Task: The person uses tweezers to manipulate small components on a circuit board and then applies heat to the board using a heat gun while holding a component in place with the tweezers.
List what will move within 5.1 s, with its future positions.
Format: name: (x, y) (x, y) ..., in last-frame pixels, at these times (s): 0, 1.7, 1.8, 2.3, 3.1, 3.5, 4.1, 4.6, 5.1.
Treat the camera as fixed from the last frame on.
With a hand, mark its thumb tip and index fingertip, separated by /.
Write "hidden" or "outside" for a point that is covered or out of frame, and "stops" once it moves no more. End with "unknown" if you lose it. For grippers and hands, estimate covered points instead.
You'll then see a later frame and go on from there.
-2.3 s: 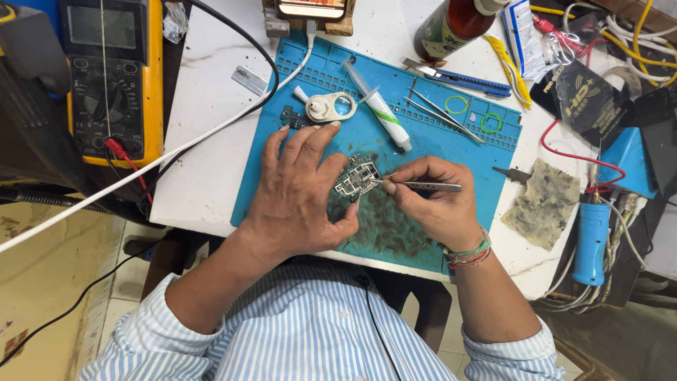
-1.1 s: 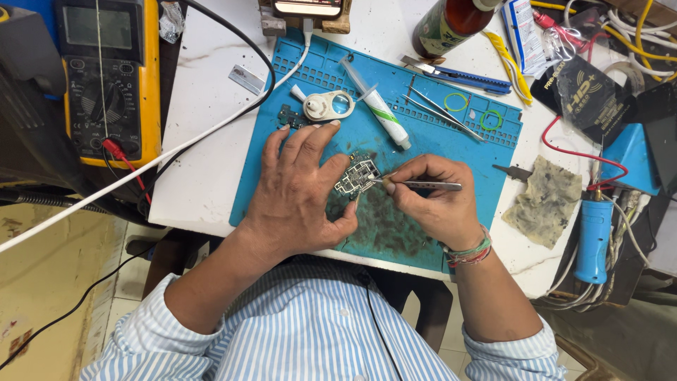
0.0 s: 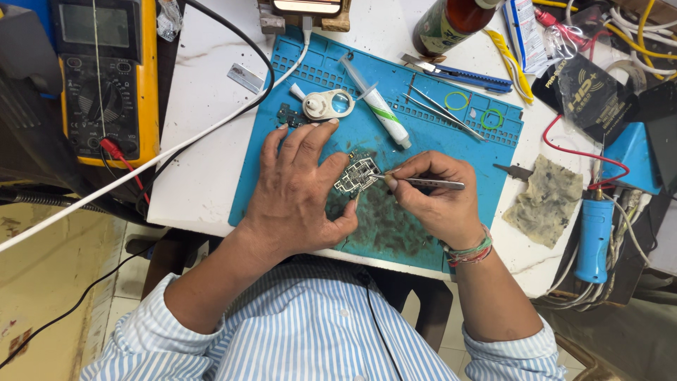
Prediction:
curved metal tweezers: (423, 182) (423, 184) (423, 184) (421, 184) (475, 162) (469, 161) (465, 158) (460, 153) (471, 157)
right hand: (394, 183)/(398, 177) (397, 185)/(398, 180) (397, 185)/(398, 180) (393, 186)/(396, 180) (449, 151)/(458, 149) (441, 154)/(449, 148) (438, 152)/(446, 146) (434, 146)/(442, 140) (443, 148)/(449, 145)

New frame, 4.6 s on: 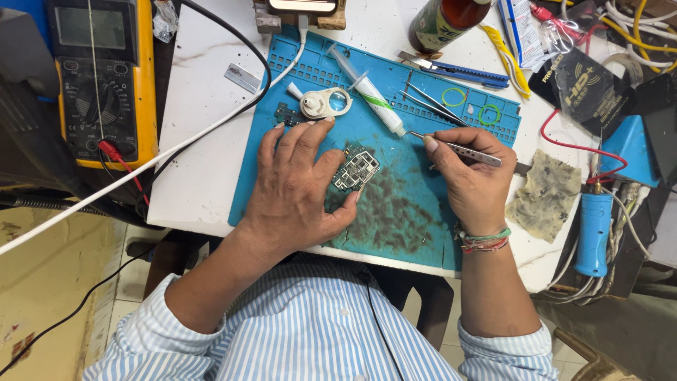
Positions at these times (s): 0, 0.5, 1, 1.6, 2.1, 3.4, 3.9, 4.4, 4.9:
curved metal tweezers: (457, 149) (467, 153) (423, 175) (416, 175) (416, 176) (416, 179) (422, 171) (430, 167) (441, 166)
small circuit board with silver shield frames: (355, 169) (355, 169) (354, 170) (353, 170) (353, 170) (353, 170) (355, 169) (356, 170) (360, 183)
left hand: (354, 198)/(337, 156) (353, 198)/(337, 155) (352, 199)/(336, 154) (351, 198)/(335, 155) (351, 199)/(335, 155) (350, 199)/(335, 156) (355, 197)/(334, 157) (344, 207)/(346, 146) (359, 215)/(339, 165)
right hand: (430, 143)/(438, 137) (439, 145)/(445, 142) (397, 176)/(399, 168) (391, 179)/(392, 169) (391, 179)/(392, 171) (394, 183)/(391, 174) (394, 172)/(399, 166) (404, 166)/(404, 156) (418, 166)/(421, 152)

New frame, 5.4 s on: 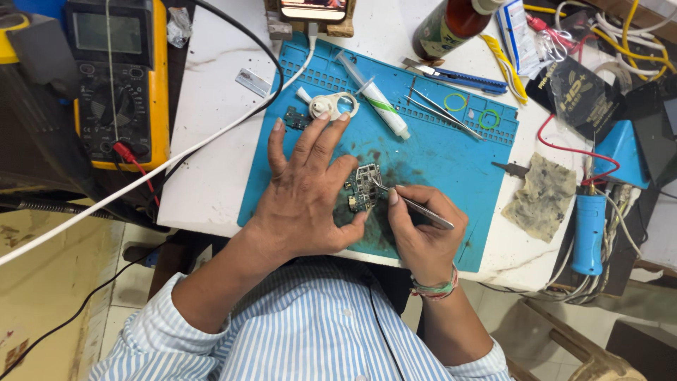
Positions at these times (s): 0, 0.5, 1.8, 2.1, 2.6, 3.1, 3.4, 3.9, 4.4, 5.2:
curved metal tweezers: (414, 205) (400, 215) (447, 162) (447, 166) (451, 166) (450, 164) (450, 164) (450, 164) (448, 164) (443, 167)
left hand: (362, 216)/(348, 169) (358, 216)/(345, 170) (394, 222)/(376, 139) (417, 215)/(401, 115) (415, 210)/(400, 114) (414, 208)/(400, 116) stops
right hand: (394, 194)/(400, 189) (383, 204)/(390, 197) (430, 156)/(435, 145) (429, 159)/(434, 148) (432, 160)/(436, 150) (432, 159)/(437, 148) (431, 158)/(435, 148) (432, 157)/(437, 148) (430, 157)/(433, 149) (425, 160)/(431, 149)

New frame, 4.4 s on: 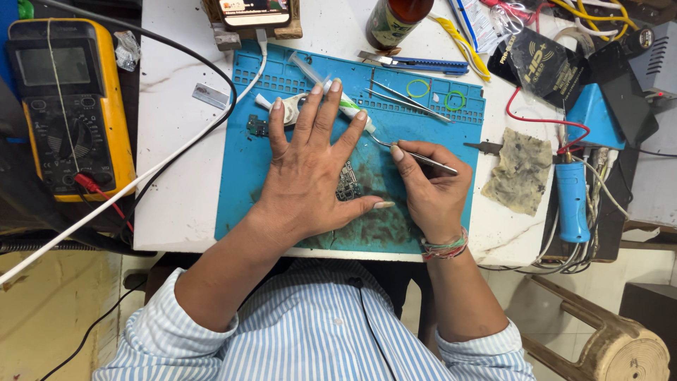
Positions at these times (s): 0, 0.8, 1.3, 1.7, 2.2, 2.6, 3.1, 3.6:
curved metal tweezers: (418, 157) (412, 161) (415, 157) (421, 161) (393, 194) (381, 200) (373, 214) (381, 211)
small circuit board with silver shield frames: (346, 182) (346, 182) (346, 182) (346, 182) (336, 191) stops
left hand: (385, 205)/(358, 117) (384, 206)/(357, 116) (382, 204)/(358, 117) (381, 208)/(353, 114) (344, 223)/(324, 166) (341, 220)/(324, 168) (340, 221)/(324, 170) (336, 223)/(328, 168)
right hand: (398, 153)/(402, 144) (393, 156)/(397, 145) (395, 153)/(398, 143) (400, 156)/(406, 151) (371, 193)/(374, 185) (362, 197)/(365, 189) (356, 204)/(359, 197) (363, 200)/(367, 193)

